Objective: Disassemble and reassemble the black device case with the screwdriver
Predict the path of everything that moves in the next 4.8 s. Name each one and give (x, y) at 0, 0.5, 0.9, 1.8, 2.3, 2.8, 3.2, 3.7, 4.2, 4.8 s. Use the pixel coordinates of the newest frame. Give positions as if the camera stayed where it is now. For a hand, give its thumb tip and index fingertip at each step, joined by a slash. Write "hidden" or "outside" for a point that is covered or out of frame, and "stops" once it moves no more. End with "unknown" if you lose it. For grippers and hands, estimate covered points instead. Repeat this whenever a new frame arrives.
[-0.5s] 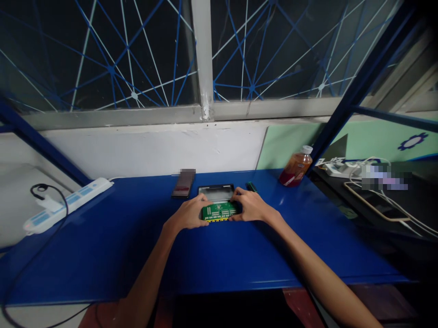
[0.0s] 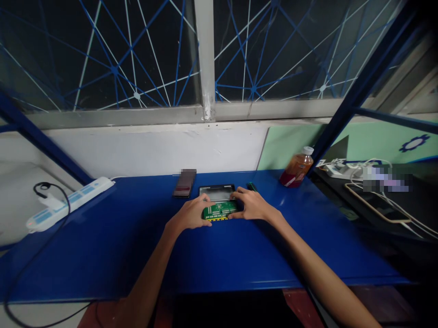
green and black screwdriver: (251, 187) (252, 186) (252, 186) (259, 176) (252, 178) (249, 180) (249, 180) (247, 182) stops
left hand: (211, 225)/(217, 206) (212, 223)/(217, 205) (216, 224)/(221, 207) (216, 224)/(222, 207) (218, 223)/(222, 207) (220, 223)/(222, 208) (220, 220)/(222, 209) (229, 216)/(229, 209) (228, 213)/(227, 216) (226, 209)/(225, 213)
right hand: (231, 217)/(232, 199) (245, 186)/(248, 186) (249, 190)/(256, 188) (259, 172)/(259, 172) (252, 175)/(252, 176) (248, 178)/(249, 179) (248, 177)/(249, 179) (251, 173)/(250, 177) (247, 175)/(247, 178) (247, 178)/(246, 177)

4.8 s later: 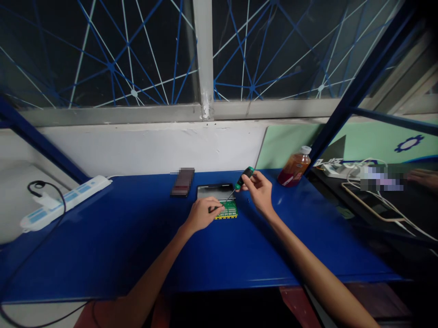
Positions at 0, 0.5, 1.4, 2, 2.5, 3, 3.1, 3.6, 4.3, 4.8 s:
green and black screwdriver: (242, 181) (229, 186) (224, 191) stops
left hand: (224, 208)/(223, 212) (219, 207)/(223, 206) (221, 208)/(217, 211) (221, 208)/(218, 212) (220, 205)/(215, 212) (221, 206)/(214, 211) (221, 206)/(213, 212) (221, 206)/(218, 212) stops
right hand: (245, 177)/(244, 176) (227, 188)/(229, 180) (219, 196)/(223, 187) (221, 198)/(219, 182) (217, 198)/(221, 188) (220, 198)/(220, 185) (219, 199)/(220, 185) (221, 200)/(217, 186) stops

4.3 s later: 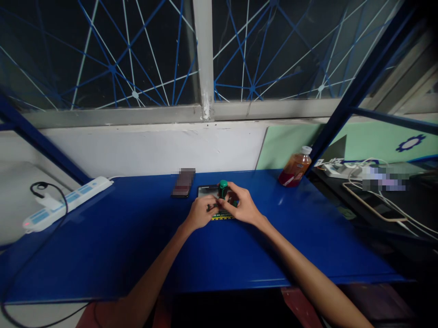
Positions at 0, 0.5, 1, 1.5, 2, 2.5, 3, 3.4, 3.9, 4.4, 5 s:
right hand: (222, 201)/(220, 190) (224, 202)/(219, 187) (221, 202)/(221, 188) (221, 202)/(220, 192) (218, 204)/(221, 193) (221, 203)/(220, 190) (221, 203)/(221, 191) (221, 201)/(221, 189) (222, 201)/(221, 190) (220, 203)/(221, 187) (220, 203)/(227, 200)

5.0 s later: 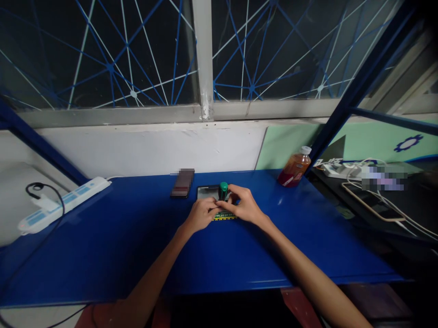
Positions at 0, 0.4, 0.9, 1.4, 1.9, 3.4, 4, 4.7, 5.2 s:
green and black screwdriver: (223, 193) (224, 194) (246, 176) (243, 179) (243, 179) (241, 179) (236, 183) stops
left hand: (221, 207)/(218, 217) (220, 208)/(215, 219) (223, 213)/(226, 203) (223, 215)/(227, 207) (223, 214)/(226, 208) (224, 210)/(223, 212) stops
right hand: (219, 203)/(226, 201) (217, 204)/(227, 203) (240, 180)/(249, 188) (239, 182)/(245, 189) (238, 184)/(244, 189) (235, 181)/(239, 188) (228, 190)/(232, 192) stops

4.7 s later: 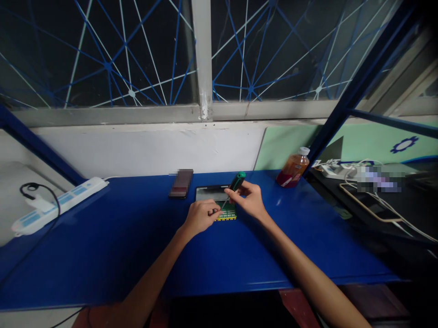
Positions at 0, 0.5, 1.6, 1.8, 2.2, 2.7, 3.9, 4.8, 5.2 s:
left hand: (221, 212)/(218, 215) (222, 211)/(220, 215) (223, 215)/(224, 208) (223, 215)/(224, 209) (227, 205)/(228, 203) (229, 197)/(226, 204) (229, 199)/(232, 203) stops
right hand: (227, 193)/(231, 194) (227, 193)/(231, 194) (232, 186)/(239, 191) (231, 186)/(239, 192) (228, 189)/(239, 193) (227, 189)/(237, 192) (232, 190)/(231, 181) stops

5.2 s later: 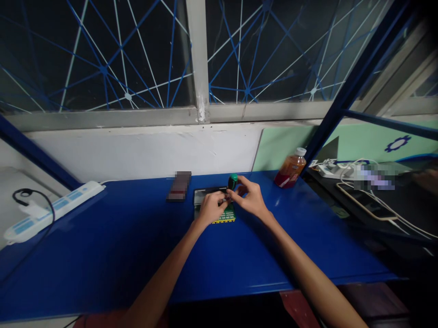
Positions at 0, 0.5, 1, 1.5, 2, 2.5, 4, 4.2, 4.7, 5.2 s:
green and black screwdriver: (231, 186) (229, 185) (230, 186) (232, 185) (233, 187) (230, 187) (230, 185) (230, 185) (250, 175) (245, 180)
right hand: (230, 191)/(230, 182) (229, 191)/(229, 181) (228, 193)/(229, 181) (229, 192)/(229, 180) (228, 193)/(228, 181) (227, 193)/(228, 181) (229, 192)/(229, 184) (228, 192)/(231, 186) (243, 177)/(248, 180) (239, 182)/(243, 185)

